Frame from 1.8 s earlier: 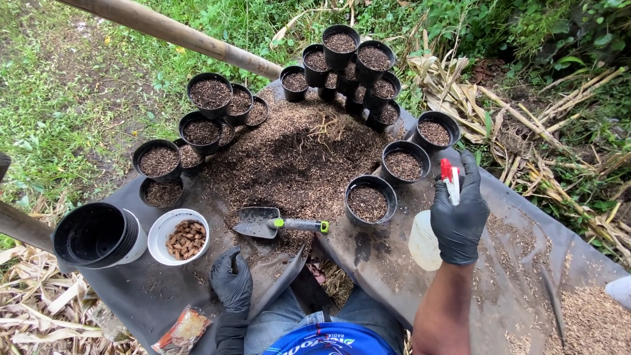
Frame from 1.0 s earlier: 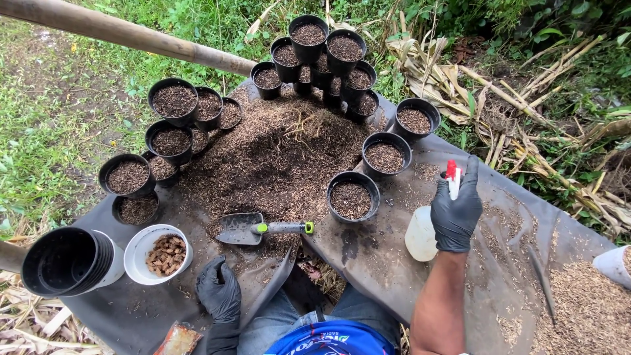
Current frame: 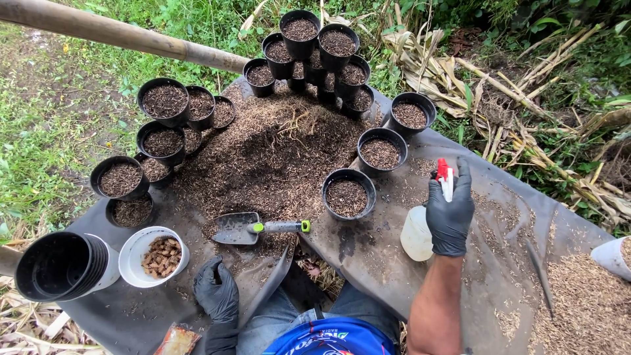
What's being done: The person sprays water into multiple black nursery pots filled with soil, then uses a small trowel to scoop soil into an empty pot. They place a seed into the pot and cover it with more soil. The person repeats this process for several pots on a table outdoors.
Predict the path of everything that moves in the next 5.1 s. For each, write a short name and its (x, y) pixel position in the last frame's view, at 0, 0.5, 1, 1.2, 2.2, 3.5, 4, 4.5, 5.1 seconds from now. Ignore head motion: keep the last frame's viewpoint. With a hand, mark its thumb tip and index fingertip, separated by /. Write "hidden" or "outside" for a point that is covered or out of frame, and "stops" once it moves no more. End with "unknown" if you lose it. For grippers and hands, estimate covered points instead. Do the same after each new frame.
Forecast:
white spray bottle with red trigger: (422, 223) (415, 223) (427, 227) (432, 232) (430, 238) (421, 238) (422, 237) (419, 239) (447, 250)
right hand: (434, 181)/(463, 159) (415, 177)/(428, 159) (432, 193)/(448, 168) (447, 202)/(459, 181) (443, 216)/(454, 198) (427, 224)/(429, 185) (435, 213)/(444, 183) (439, 207)/(452, 183) (480, 231)/(507, 215)

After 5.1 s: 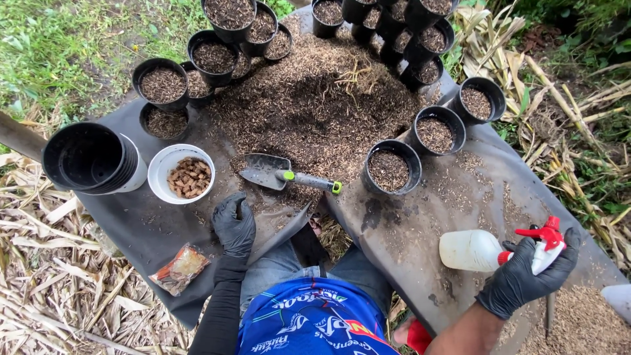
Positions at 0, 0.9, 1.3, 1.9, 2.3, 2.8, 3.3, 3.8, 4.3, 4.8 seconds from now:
garden trowel with green and grey handle: (288, 176) (288, 176) (288, 176) (288, 176) (288, 176) (288, 178) (302, 185) (303, 166) (311, 169) (307, 158)
black plastic nursery pot: (85, 157) (85, 157) (85, 157) (85, 157) (84, 151) (49, 158) (224, 232) (246, 217) (265, 197) (265, 188)
left hand: (241, 203)/(245, 195) (245, 197)/(242, 196) (247, 202)/(244, 196) (129, 185)/(114, 173) (108, 186)/(102, 182) (74, 208)/(75, 191) (234, 266)/(235, 254) (257, 244)/(259, 238) (274, 218)/(254, 199) (288, 206)/(232, 178)
right hand: (527, 243)/(567, 236) (354, 225)/(360, 204) (320, 203)/(328, 183) (314, 206)/(323, 179) (313, 206)/(324, 179) (313, 197)/(324, 173) (313, 203)/(313, 182) (315, 184)/(311, 167) (327, 193)/(336, 168) (317, 155)/(325, 151)

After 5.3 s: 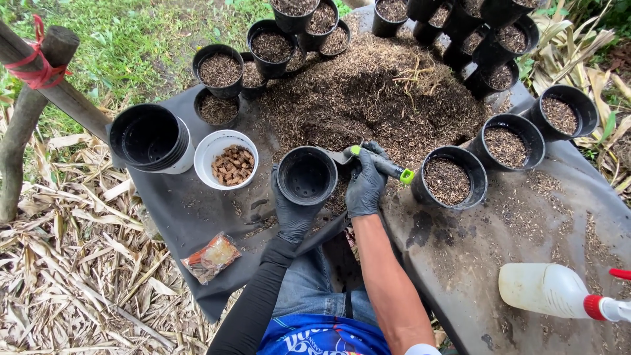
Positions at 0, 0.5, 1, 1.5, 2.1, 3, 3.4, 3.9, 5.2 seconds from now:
garden trowel with green and grey handle: (354, 151) (367, 143) (376, 163) (361, 161) (346, 160) (378, 165) (383, 181) (377, 180) (377, 159)
black plastic nursery pot: (307, 176) (309, 170) (308, 164) stops
left hand: (330, 200)/(284, 167) (328, 192)/(287, 165) (332, 182)/(281, 157) (331, 181)/(282, 156) (330, 180)/(285, 153) (327, 182)/(284, 159) stops
right hand: (356, 148)/(371, 145) (372, 139)/(388, 141) (388, 156)/(402, 157) (366, 149)/(384, 144) (338, 155)/(345, 159) (381, 162)/(397, 167) (395, 179)/(407, 190) (397, 177)/(410, 182) (375, 155)/(387, 162)

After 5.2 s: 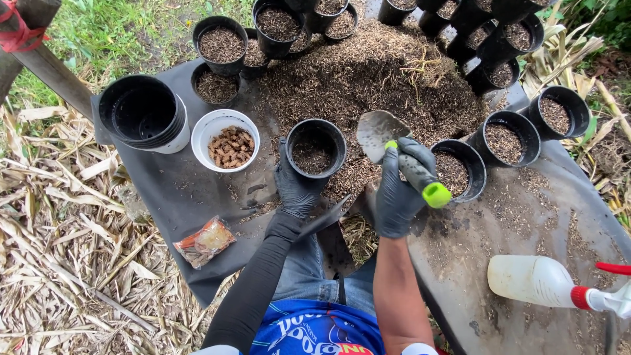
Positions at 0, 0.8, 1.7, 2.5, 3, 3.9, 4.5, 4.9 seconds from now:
garden trowel with green and grey handle: (390, 147) (379, 143) (385, 171) (347, 158) (343, 155) (377, 139) (386, 147) (385, 167)
right hand: (387, 143)/(400, 150) (385, 145)/(395, 146) (401, 170)/(416, 177) (338, 149)/(347, 148) (343, 147)/(352, 142) (374, 135)/(384, 136) (392, 144)/(405, 154) (400, 165)/(415, 174)

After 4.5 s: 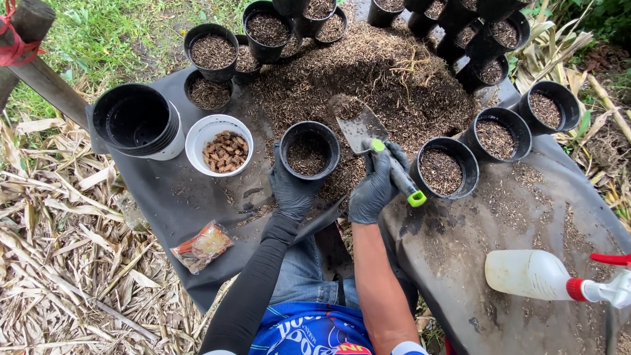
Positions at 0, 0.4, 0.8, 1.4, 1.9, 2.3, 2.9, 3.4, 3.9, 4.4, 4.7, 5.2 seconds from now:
garden trowel with green and grey handle: (377, 145) (377, 165) (368, 167) (377, 174) (350, 157) (335, 153) (338, 154) (341, 153) (361, 138) (383, 160) (370, 168) (380, 158)
right hand: (382, 142)/(396, 152) (392, 163)/(407, 171) (383, 166)/(397, 171) (388, 168)/(403, 171) (344, 150)/(348, 152) (331, 147)/(332, 147) (336, 146)/(338, 144) (344, 143)/(346, 145) (362, 133)/(371, 134) (393, 153)/(407, 162) (380, 163)/(394, 166) (386, 157)/(399, 160)

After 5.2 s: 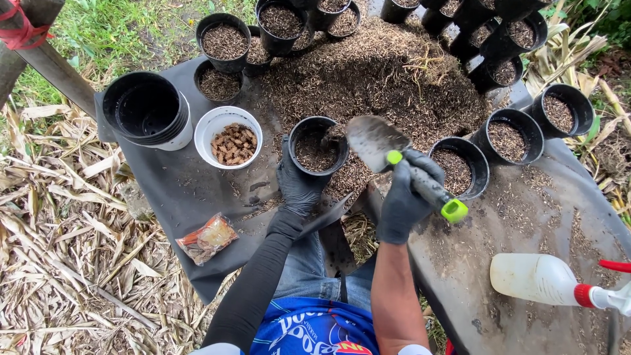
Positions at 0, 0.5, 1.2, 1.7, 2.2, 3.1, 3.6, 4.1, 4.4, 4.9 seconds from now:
garden trowel with green and grey handle: (393, 157) (378, 132) (392, 162) (371, 172) (381, 172) (398, 147) (384, 136) (390, 157) (380, 161) (382, 171)
right hand: (399, 156)/(413, 159) (384, 131)/(393, 134) (408, 164)/(411, 169) (385, 170)/(397, 175) (391, 174)/(405, 177) (397, 145)/(407, 147) (390, 137)/(400, 138) (397, 156)/(409, 165) (390, 161)/(399, 169) (395, 172)/(407, 178)

